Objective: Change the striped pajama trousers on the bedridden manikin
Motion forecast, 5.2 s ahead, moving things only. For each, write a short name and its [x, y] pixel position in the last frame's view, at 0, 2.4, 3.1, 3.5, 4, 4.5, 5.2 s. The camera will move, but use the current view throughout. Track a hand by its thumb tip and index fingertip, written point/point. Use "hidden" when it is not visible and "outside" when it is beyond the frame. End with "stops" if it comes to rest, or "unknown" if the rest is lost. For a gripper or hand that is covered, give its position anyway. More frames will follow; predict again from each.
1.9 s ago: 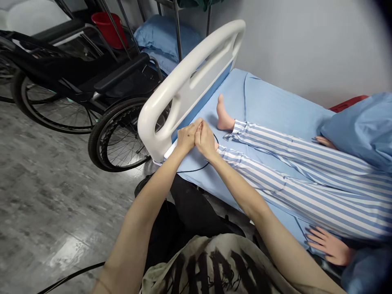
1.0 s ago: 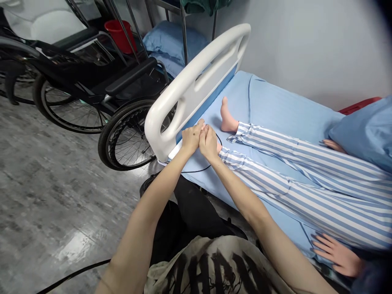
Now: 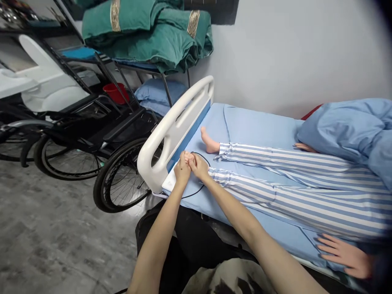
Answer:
manikin's right foot: [209, 142] [201, 141] stops
right hand: [189, 159]/[190, 155] [207, 138]/[204, 140] stops

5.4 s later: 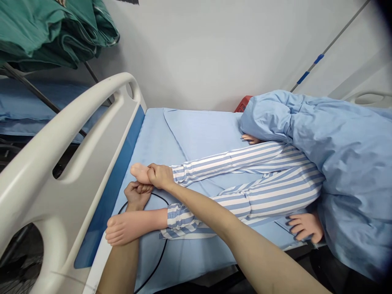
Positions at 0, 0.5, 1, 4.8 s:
manikin's left foot: [127, 226] [127, 226] [127, 226] [136, 213]
manikin's right foot: [141, 173] [142, 174] [142, 174] [155, 182]
left hand: [142, 183]/[136, 192] [141, 175]/[138, 183] [139, 188]/[136, 199] [125, 212]/[127, 215]
right hand: [151, 170]/[149, 170] [151, 170]/[149, 170] [151, 169]/[149, 170] [128, 220]/[142, 208]

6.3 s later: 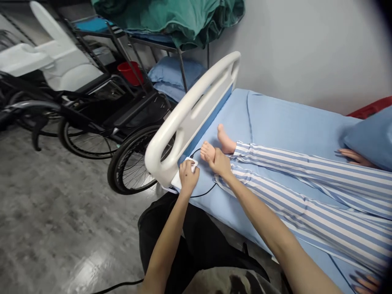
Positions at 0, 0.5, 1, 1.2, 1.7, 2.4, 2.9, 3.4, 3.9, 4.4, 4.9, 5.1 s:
white power bank: [190, 166] [187, 170] [189, 171] [189, 173] [175, 200] [133, 239] [143, 221] [136, 225] [131, 224] [137, 219] [142, 219] [143, 224]
black cable with yellow tag: [205, 194] [205, 194] [205, 194] [205, 194] [204, 196] [197, 207] [201, 192] [208, 188] [207, 188] [209, 190] [204, 188] [198, 183]
left hand: [195, 168]/[196, 165] [193, 175]/[192, 163] [198, 175]/[195, 163] [196, 178]/[193, 164] [179, 209]/[178, 192] [138, 250]/[134, 227] [151, 228]/[141, 210] [145, 231]/[134, 212] [141, 230]/[131, 211] [146, 225]/[137, 206] [150, 226]/[140, 209] [152, 229]/[143, 213]
right hand: [205, 155]/[212, 155] [206, 154]/[213, 155] [206, 154]/[213, 154] [206, 154]/[212, 154] [206, 155]/[213, 153] [207, 156]/[212, 150] [203, 187]/[206, 183] [205, 184]/[205, 183] [200, 180]/[197, 172] [199, 182]/[196, 162] [202, 166]/[202, 166] [198, 161]/[199, 161]

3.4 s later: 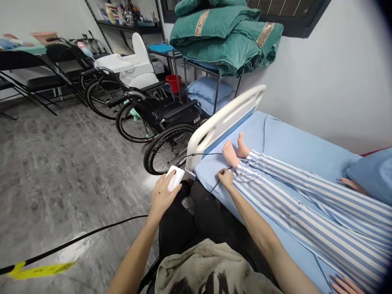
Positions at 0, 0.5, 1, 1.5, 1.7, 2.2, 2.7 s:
white power bank: [175, 178] [173, 176] [176, 175] [177, 178] [177, 182] [178, 190] [158, 203]
black cable with yellow tag: [219, 180] [220, 178] [221, 179] [217, 177] [214, 172] [211, 161] [193, 174]
left hand: [179, 184]/[174, 171] [178, 182]/[174, 169] [181, 180]/[177, 168] [182, 182]/[177, 171] [182, 186]/[178, 175] [184, 193]/[178, 183] [166, 204]/[156, 194]
right hand: [219, 174]/[219, 174] [217, 169]/[215, 163] [217, 168]/[216, 155] [221, 158]/[220, 159] [219, 153]/[219, 155] [215, 144]/[216, 153] [195, 174]/[192, 176]

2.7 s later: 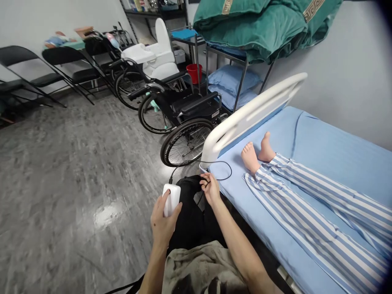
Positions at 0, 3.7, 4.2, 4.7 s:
white power bank: [171, 199] hidden hidden [179, 202]
black cable with yellow tag: [207, 173] hidden hidden [165, 180]

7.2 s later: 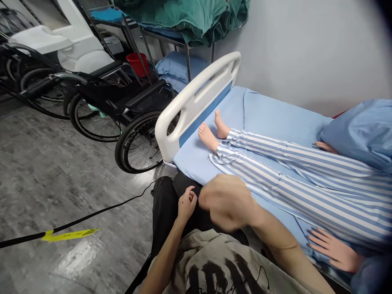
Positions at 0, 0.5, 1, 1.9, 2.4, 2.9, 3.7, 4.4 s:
right hand: [211, 210]/[198, 214] [235, 138]/[238, 128] [229, 138]/[234, 132] [236, 152]/[237, 150] [277, 188]/[285, 177] [314, 235]/[320, 228] [316, 239]/[318, 228] [319, 253]/[314, 243]

